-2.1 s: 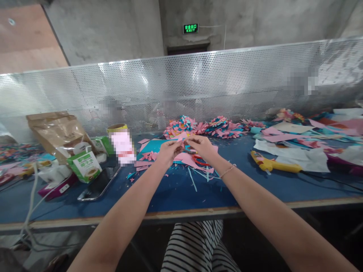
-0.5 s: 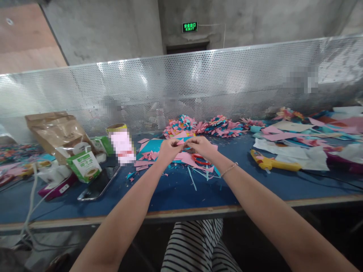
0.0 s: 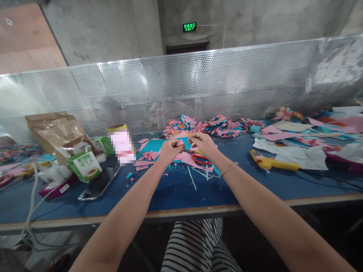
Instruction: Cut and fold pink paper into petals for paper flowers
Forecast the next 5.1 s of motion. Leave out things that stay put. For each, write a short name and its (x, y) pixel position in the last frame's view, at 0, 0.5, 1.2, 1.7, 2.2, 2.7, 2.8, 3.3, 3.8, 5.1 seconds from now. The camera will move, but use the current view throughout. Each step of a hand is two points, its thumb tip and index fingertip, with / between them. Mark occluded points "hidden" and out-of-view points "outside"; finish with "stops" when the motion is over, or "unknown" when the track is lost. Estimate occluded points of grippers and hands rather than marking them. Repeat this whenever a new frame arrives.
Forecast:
red and yellow scissors: (198, 159) (198, 159) (195, 153) (194, 152) (191, 148) (191, 149) (191, 149) (191, 143) (198, 160) (198, 160)
small folded pink paper: (183, 141) (184, 145) (179, 143) (176, 140) (176, 140) (176, 140) (176, 140) (175, 140) (180, 143) (184, 146)
left hand: (184, 146)/(184, 149) (188, 148)/(188, 149) (183, 141)/(181, 141) (177, 137)/(175, 138) (177, 137)/(175, 137) (177, 137)/(175, 138) (177, 137)/(175, 138) (176, 137)/(174, 137) (183, 143)/(180, 143) (187, 148)/(184, 145)
right hand: (190, 140)/(188, 142) (186, 144)/(184, 146) (198, 158)/(199, 155) unknown

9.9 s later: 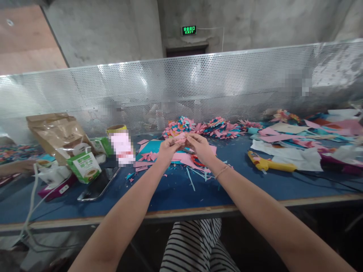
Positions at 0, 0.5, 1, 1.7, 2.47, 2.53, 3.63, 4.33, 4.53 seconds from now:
red and yellow scissors: (197, 161) (197, 161) (197, 161) (197, 161) (192, 154) (192, 154) (197, 152) (201, 161) (201, 161)
pink paper square: hidden hidden hidden hidden hidden hidden (171, 146) (184, 141) (184, 142)
left hand: (184, 142)/(185, 141) (183, 143)/(182, 143) (186, 144)/(185, 146) (183, 144)/(182, 149) (151, 152)/(154, 151) (151, 155)/(153, 152) (167, 147)/(168, 148) (181, 147)/(178, 147) (181, 148)/(178, 146)
right hand: (187, 139)/(185, 139) (183, 144)/(184, 144) (186, 142)/(187, 144) (184, 143)/(186, 146) (193, 159)/(193, 156) (194, 159)/(193, 156) (196, 158)/(197, 153) (191, 143)/(188, 139) (191, 143)/(189, 140)

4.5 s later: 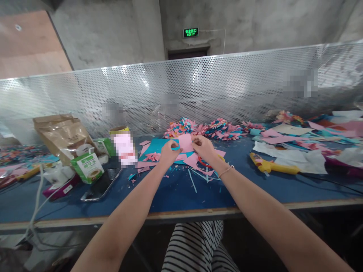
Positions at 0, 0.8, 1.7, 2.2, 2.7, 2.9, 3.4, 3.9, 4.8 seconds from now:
left hand: (183, 149)/(180, 147) (186, 147)/(185, 144) (182, 142)/(183, 142) (184, 144)/(186, 144) (187, 145)/(185, 141) (186, 145)/(184, 143) stops
right hand: (193, 144)/(191, 141) (192, 142)/(191, 140) (188, 145)/(183, 143) (189, 142)/(186, 140) (188, 143)/(188, 142) stops

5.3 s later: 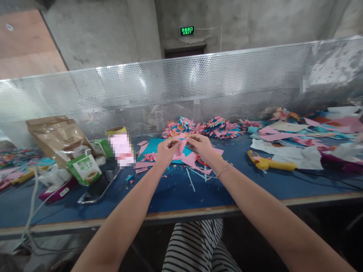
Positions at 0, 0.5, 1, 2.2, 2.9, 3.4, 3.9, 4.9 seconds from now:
right hand: (188, 139)/(186, 139) (187, 140)/(186, 138) (187, 139)/(188, 141) (182, 144)/(185, 148) (181, 153)/(183, 153) (182, 157)/(183, 156) (180, 151)/(181, 155) (189, 140)/(189, 143)

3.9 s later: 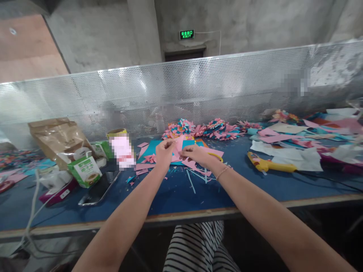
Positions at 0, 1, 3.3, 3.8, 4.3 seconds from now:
red and yellow scissors: (201, 162) (201, 162) hidden (187, 152) (188, 152)
pink paper square: (178, 145) (183, 146) (167, 136) (170, 137) (171, 137)
left hand: (176, 143)/(176, 142) (181, 149)/(178, 147) (167, 137)/(169, 143) (171, 137)/(172, 143) (172, 137)/(173, 145)
right hand: (180, 153)/(181, 156) (189, 142)/(190, 145) unknown

